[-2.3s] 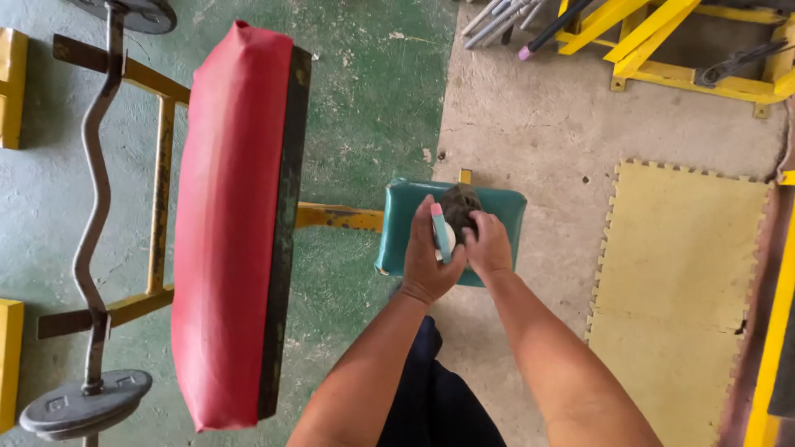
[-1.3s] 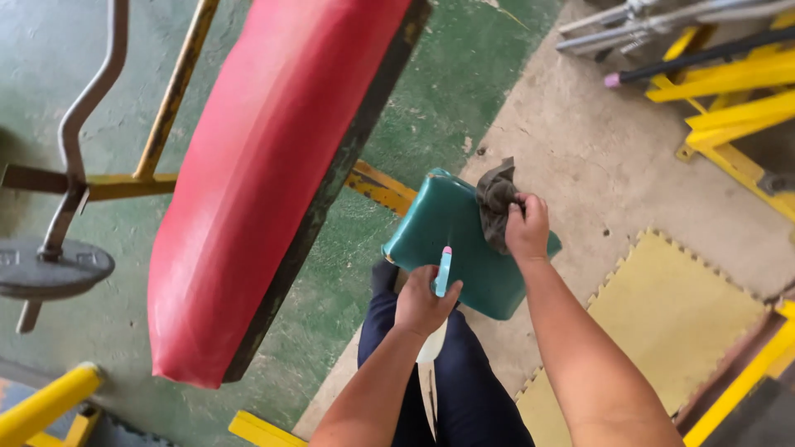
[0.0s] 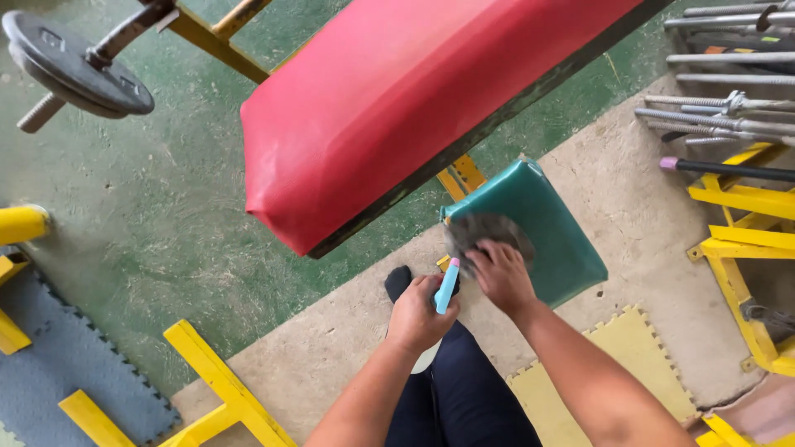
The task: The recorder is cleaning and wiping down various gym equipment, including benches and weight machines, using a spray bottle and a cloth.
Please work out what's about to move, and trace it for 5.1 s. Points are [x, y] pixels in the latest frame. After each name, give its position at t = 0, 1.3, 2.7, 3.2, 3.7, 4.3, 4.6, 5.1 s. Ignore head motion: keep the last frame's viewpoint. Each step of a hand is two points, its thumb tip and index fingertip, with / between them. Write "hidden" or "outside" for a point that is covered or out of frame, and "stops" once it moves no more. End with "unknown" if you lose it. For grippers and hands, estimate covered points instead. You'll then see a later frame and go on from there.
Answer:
white spray bottle with blue trigger head: [436, 320] [392, 303] [415, 340] [454, 317] [469, 308] [473, 309] [471, 308] [457, 310]
dark gray-green cloth: [488, 240] [418, 232] [416, 239] [495, 233] [446, 198] [482, 240] [426, 177] [463, 242]
left hand: [456, 300]/[447, 281] [406, 281]/[390, 265] [425, 314]/[408, 302] [460, 293]/[445, 289] [477, 281]/[456, 271] [481, 278]/[461, 269] [477, 281]/[460, 271] [460, 279]/[444, 271]
right hand: [475, 270]/[469, 253] [420, 263]/[406, 247] [421, 273]/[410, 267] [502, 229]/[504, 218] [456, 218]/[448, 202] [491, 281]/[472, 263] [419, 193]/[404, 176] [474, 289]/[452, 270]

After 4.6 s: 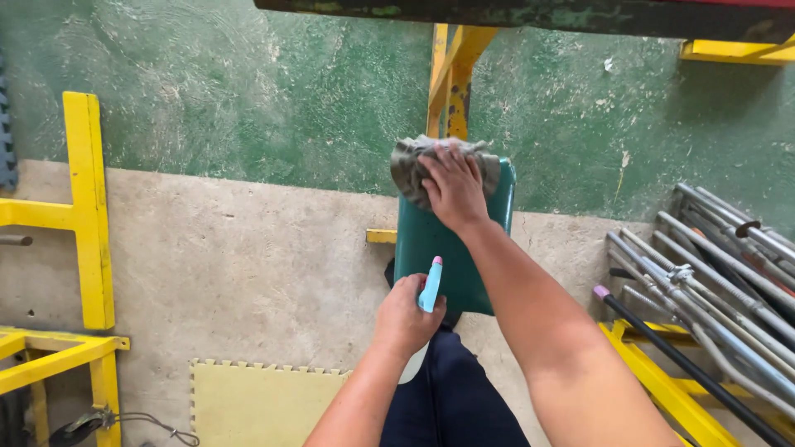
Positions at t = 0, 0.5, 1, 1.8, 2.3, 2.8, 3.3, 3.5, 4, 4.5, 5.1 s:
white spray bottle with blue trigger head: [422, 320] [407, 316] [432, 308] [468, 330] [419, 337] [354, 328] [365, 337] [329, 303] [135, 206] [21, 145] outside
dark gray-green cloth: [441, 170] [440, 252] [492, 184] [516, 218] [470, 180] [381, 221] [461, 247] [472, 189] outside outside outside
left hand: [441, 298]/[429, 279] [427, 288]/[414, 272] [453, 287]/[438, 268] [490, 310]/[473, 291] [440, 310]/[424, 294] [370, 298]/[356, 284] [386, 306]/[368, 283] [355, 266]/[337, 240] [161, 147]/[142, 102] [49, 103]/[56, 66] [43, 85]/[50, 51]
right hand: [426, 182]/[421, 158] [426, 301]/[416, 273] [480, 216]/[485, 194] [514, 228]/[519, 214] [471, 200]/[477, 180] [360, 267]/[354, 251] [475, 269]/[461, 255] [490, 197]/[491, 168] outside outside outside

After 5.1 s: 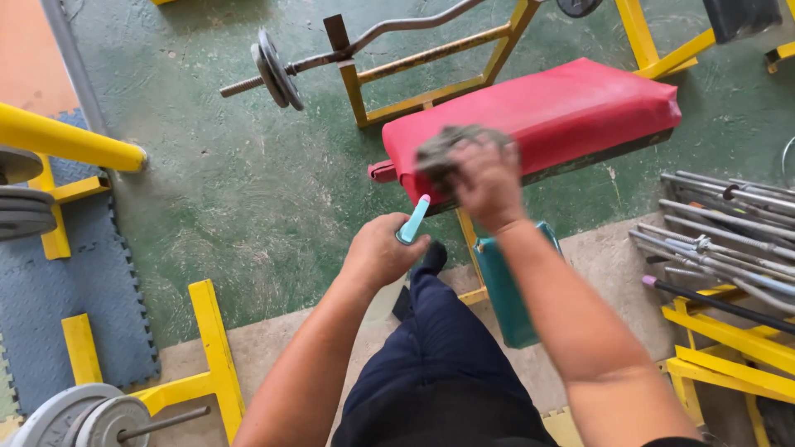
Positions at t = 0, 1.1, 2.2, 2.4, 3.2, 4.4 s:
white spray bottle with blue trigger head: [397, 251] [373, 241] [355, 224] [359, 227] [382, 247] [373, 253]
dark gray-green cloth: [457, 154] [463, 207] [514, 192] [529, 176] [445, 162] [432, 196]
left hand: [427, 239]/[413, 231] [413, 237]/[407, 219] [391, 227]/[384, 215] [398, 227]/[388, 216] [417, 230]/[398, 224] [403, 241]/[393, 235]
right hand: [452, 177]/[451, 154] [431, 228]/[444, 202] [493, 206]/[496, 192] [490, 182]/[506, 169] [438, 166]/[436, 162] [422, 211]/[419, 206]

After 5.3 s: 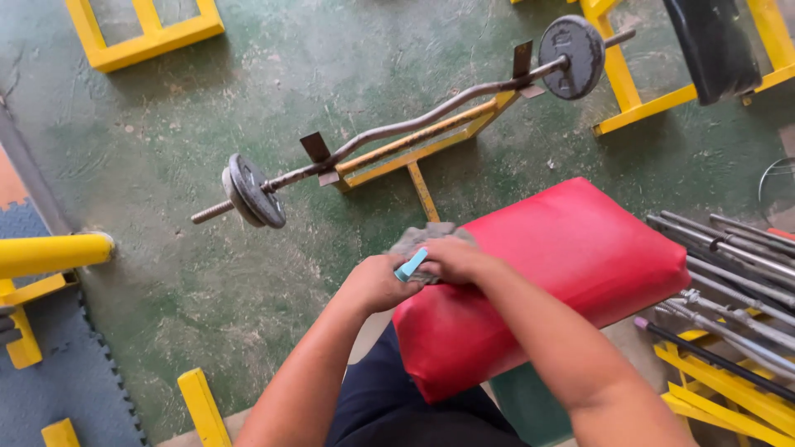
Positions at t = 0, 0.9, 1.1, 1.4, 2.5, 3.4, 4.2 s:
white spray bottle with blue trigger head: [385, 300] [387, 276] [379, 268] [383, 260] [433, 265] [399, 183] [393, 184]
dark gray-green cloth: [431, 246] [487, 230] [483, 233] [466, 253] [488, 324] [447, 228] [407, 241]
left hand: [419, 288]/[408, 275] [424, 274]/[415, 258] [412, 274]/[409, 256] [417, 266]/[415, 250] [464, 287]/[461, 270] [431, 197]/[442, 187] [428, 193]/[431, 182]
right hand: [423, 270]/[413, 261] [467, 245]/[466, 241] [449, 248]/[465, 245] [452, 275]/[439, 265] [446, 335]/[468, 316] [414, 225]/[426, 206] [410, 234]/[412, 224]

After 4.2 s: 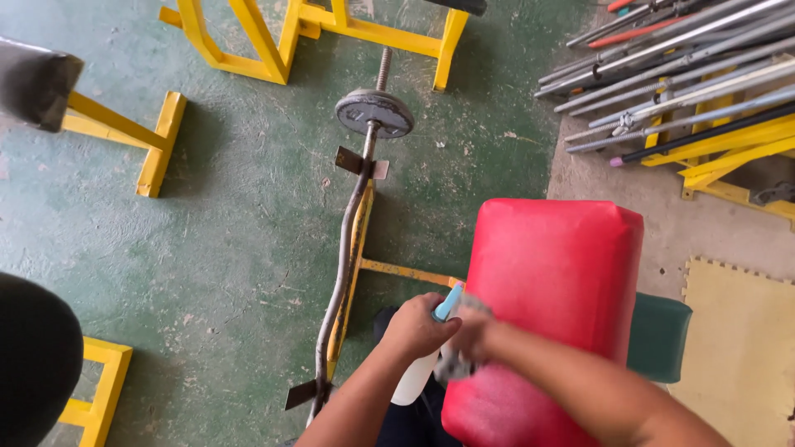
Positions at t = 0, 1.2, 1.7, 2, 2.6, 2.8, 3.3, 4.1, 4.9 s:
white spray bottle with blue trigger head: [426, 345] [471, 416] outside outside outside outside outside outside [705, 422]
dark gray-green cloth: [462, 338] [478, 282] [571, 365] [499, 343] [572, 362] [606, 263] [621, 295] [646, 231] [609, 290]
left hand: [458, 323]/[446, 305] [498, 386]/[478, 371] [510, 418]/[491, 408] outside/[486, 436] outside/[548, 434] [616, 440]/[591, 431] [685, 443]/[647, 428] [694, 416]/[651, 396] [724, 380]/[685, 374]
right hand: [457, 331]/[449, 321] [471, 321]/[468, 307] [592, 399]/[564, 382] [502, 374]/[488, 362] [594, 379]/[571, 371] [610, 292]/[592, 276] [619, 321]/[613, 303] [643, 255]/[644, 232] [626, 322]/[613, 316]

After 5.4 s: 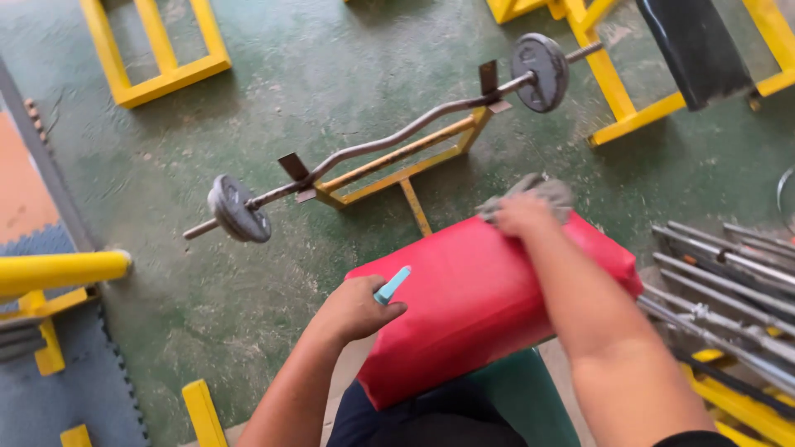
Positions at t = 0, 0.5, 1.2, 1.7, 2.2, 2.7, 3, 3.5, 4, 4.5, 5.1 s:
white spray bottle with blue trigger head: [364, 325] [288, 327] [218, 297] [175, 255] [191, 213] [175, 159] [162, 131] [146, 118] [149, 124] [160, 141] [160, 142]
dark gray-green cloth: [529, 200] [365, 274] [362, 218] [325, 212] [258, 158] [264, 173] [236, 141] [241, 180] [217, 133] [238, 148] [234, 164]
left hand: [403, 309]/[382, 304] [320, 302]/[318, 287] [242, 278]/[244, 265] [197, 225]/[195, 223] [212, 185]/[209, 187] [201, 141]/[200, 145] [189, 124]/[194, 126] [171, 122]/[198, 114] [173, 131]/[206, 118] [190, 143]/[211, 128] [190, 143]/[209, 128]
right hand: [499, 216]/[504, 211] [361, 302]/[349, 293] [353, 243]/[351, 228] [328, 206]/[320, 204] [267, 158]/[274, 148] [272, 180]/[274, 175] [241, 137]/[248, 134] [241, 182]/[254, 182] [203, 140]/[226, 137] [218, 150]/[246, 151] [217, 175]/[237, 161]

